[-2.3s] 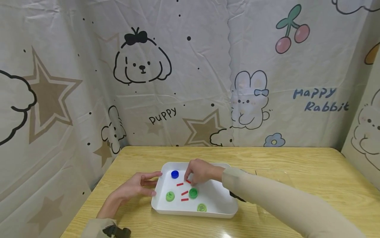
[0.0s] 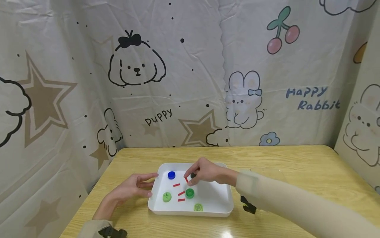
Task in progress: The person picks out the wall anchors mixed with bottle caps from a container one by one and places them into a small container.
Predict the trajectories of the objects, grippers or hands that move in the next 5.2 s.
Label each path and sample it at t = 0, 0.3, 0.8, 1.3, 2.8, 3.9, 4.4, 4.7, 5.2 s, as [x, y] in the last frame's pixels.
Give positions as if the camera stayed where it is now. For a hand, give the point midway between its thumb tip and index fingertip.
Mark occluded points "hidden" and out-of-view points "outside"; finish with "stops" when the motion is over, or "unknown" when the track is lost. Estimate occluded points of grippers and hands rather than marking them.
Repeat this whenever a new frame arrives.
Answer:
red wall anchor: [186, 179] [188, 178] [194, 180] [205, 177] [244, 176] [265, 180] [268, 182] stops
right hand: [186, 179] [187, 179] [193, 179] [204, 177] [241, 174] [262, 178] [264, 180] [264, 181] [263, 183]

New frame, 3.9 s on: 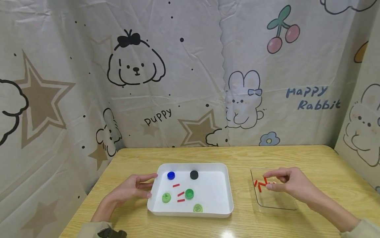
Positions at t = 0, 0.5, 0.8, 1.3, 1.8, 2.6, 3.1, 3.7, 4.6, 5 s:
red wall anchor: [265, 180] [268, 182] [268, 184] [268, 185] [263, 189] hidden hidden hidden hidden hidden
right hand: [262, 179] [264, 180] [264, 182] [263, 184] [261, 180] [217, 181] [197, 185] [186, 189] [179, 192] [178, 194]

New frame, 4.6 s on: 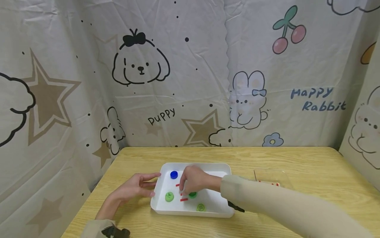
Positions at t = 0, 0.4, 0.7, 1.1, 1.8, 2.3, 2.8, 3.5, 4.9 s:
red wall anchor: [182, 194] [183, 193] [183, 193] [184, 192] [186, 189] [186, 189] [186, 190] [186, 190] [197, 181]
right hand: [182, 192] [181, 193] [181, 193] [183, 188] [190, 183] [189, 186] [189, 186] [189, 186] [200, 179]

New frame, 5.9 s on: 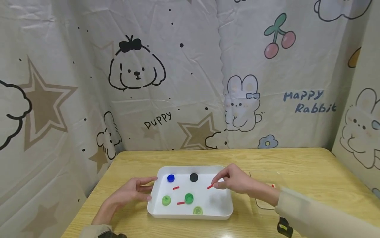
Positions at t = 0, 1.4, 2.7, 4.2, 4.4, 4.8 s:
red wall anchor: [210, 186] [259, 182] [271, 188] [273, 195] stops
right hand: [212, 184] [259, 180] [271, 185] [264, 177] [250, 175] [229, 176]

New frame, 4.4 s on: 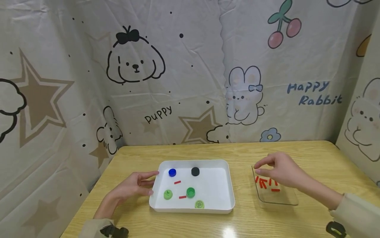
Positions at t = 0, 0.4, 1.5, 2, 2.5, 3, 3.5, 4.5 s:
right hand: [252, 170] [231, 171] [189, 173] [180, 177] [180, 179] [180, 182] [176, 183] [176, 184]

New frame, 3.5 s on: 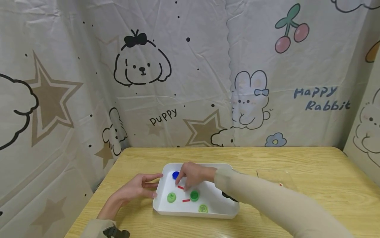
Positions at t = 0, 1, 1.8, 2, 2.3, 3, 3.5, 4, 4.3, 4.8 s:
red wall anchor: [181, 187] [181, 187] [179, 184] [180, 184] [183, 183] [193, 181] [203, 179] [216, 179] [224, 180] [245, 179]
right hand: [180, 186] [180, 186] [179, 183] [180, 183] [183, 182] [191, 181] [202, 179] [214, 179] [222, 179] [241, 178]

